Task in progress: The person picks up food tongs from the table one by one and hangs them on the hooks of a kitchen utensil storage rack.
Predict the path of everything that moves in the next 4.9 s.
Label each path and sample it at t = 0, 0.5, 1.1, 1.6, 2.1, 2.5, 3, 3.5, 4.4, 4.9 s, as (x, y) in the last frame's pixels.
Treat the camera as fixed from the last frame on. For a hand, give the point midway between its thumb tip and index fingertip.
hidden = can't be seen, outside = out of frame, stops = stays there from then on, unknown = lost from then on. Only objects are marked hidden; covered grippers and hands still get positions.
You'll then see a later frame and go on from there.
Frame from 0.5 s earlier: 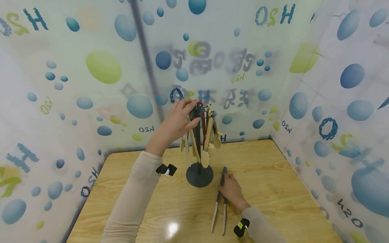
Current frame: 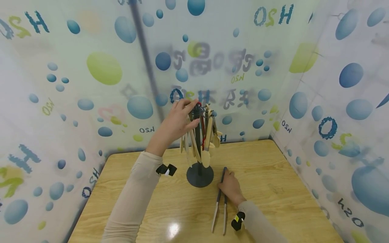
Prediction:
blue-handled food tongs: (221, 199) (222, 198) (224, 190) (224, 183) (229, 165) (227, 154) (220, 145) (216, 144) (213, 143) (209, 143)
right hand: (220, 177) (221, 175) (224, 164) (224, 156) (227, 144) (224, 131) (214, 120) (210, 119) (207, 118) (205, 121)

